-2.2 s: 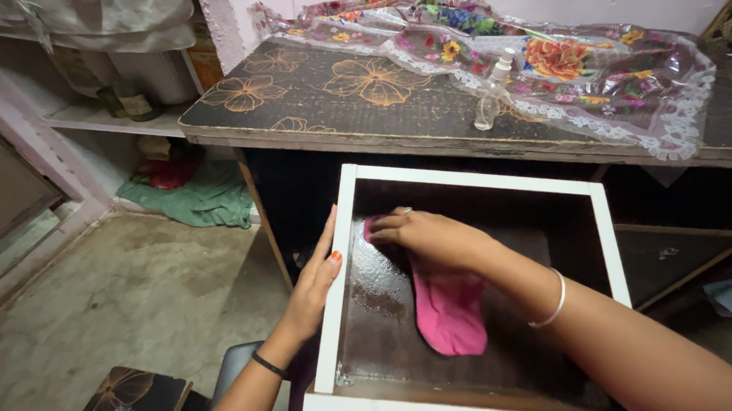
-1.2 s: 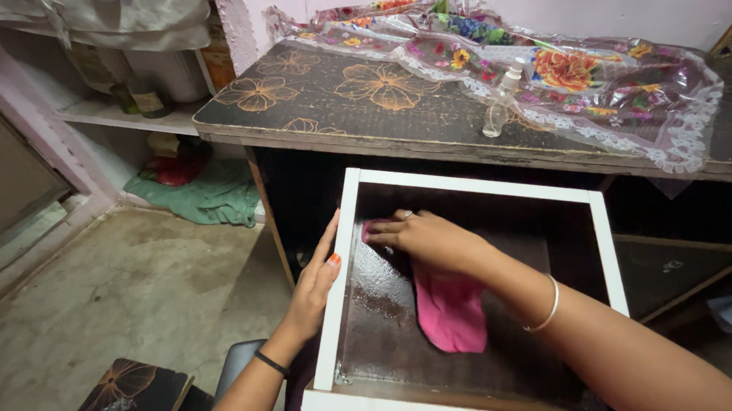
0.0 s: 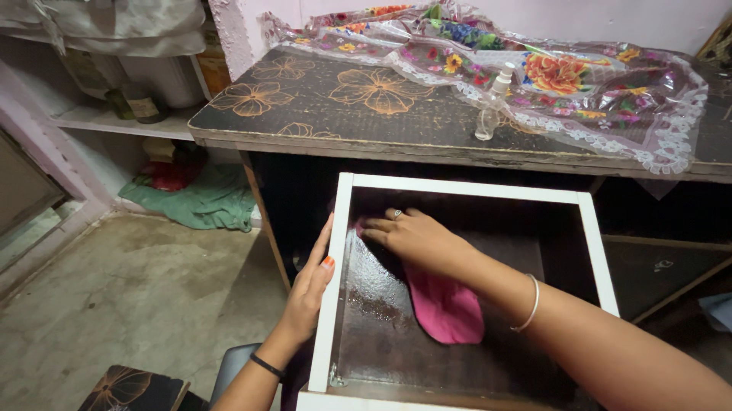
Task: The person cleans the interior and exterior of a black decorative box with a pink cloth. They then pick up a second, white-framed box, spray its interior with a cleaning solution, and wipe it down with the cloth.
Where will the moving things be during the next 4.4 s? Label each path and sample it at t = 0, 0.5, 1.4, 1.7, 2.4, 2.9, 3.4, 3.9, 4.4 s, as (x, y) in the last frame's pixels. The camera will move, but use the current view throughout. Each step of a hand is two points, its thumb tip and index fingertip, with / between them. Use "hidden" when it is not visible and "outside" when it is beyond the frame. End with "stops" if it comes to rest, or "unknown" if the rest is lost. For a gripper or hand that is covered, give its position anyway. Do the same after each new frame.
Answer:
white-framed wooden drawer box: (462, 295) (461, 296) (461, 296) (464, 295) (456, 292) (442, 290) (445, 291) (464, 290) (458, 291)
pink cloth: (439, 293) (438, 298) (434, 300) (435, 305) (428, 312) (416, 306) (427, 337) (435, 348) (432, 323)
left hand: (328, 261)/(331, 218) (325, 263)/(331, 218) (326, 264)/(330, 219) (329, 263)/(332, 218) (322, 263)/(324, 216) (312, 264)/(313, 213) (313, 264)/(313, 211) (327, 260)/(331, 216) (322, 263)/(326, 216)
right hand: (394, 241)/(361, 229) (395, 244)/(358, 230) (393, 242)/(361, 231) (386, 252)/(355, 244) (386, 256)/(350, 247) (386, 261)/(345, 242) (388, 300)/(335, 285) (402, 313)/(343, 300) (401, 271)/(350, 262)

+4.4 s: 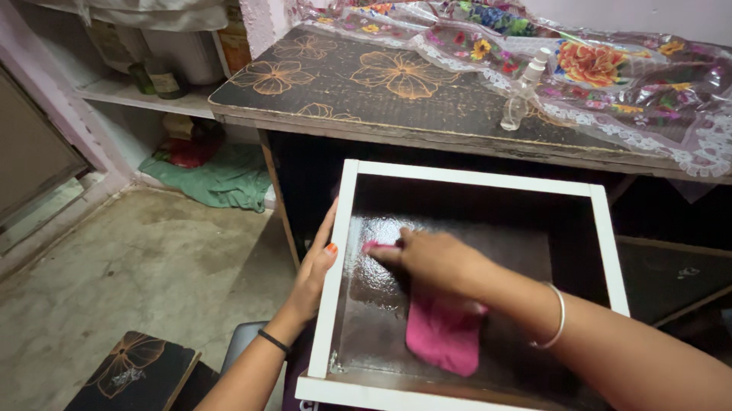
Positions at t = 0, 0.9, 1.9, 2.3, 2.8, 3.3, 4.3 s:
pink cloth: (440, 316) (443, 338) (446, 332) (442, 341) (445, 332) (439, 305) (430, 295)
left hand: (332, 249)/(339, 202) (331, 251)/(337, 201) (331, 253)/(340, 204) (333, 254)/(341, 203) (330, 251)/(339, 202) (329, 252)/(352, 228) (323, 255)/(349, 240)
right hand: (412, 262)/(361, 249) (396, 328)/(346, 334) (391, 342)/(342, 339) (398, 298)/(353, 297) (404, 352)/(343, 341) (401, 244)/(354, 247) (408, 238)/(377, 202)

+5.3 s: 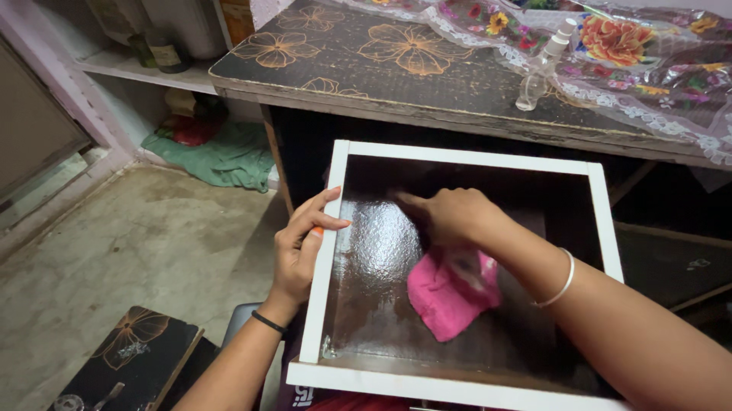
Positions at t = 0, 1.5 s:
right hand: (430, 237)/(392, 191) (451, 258)/(402, 198)

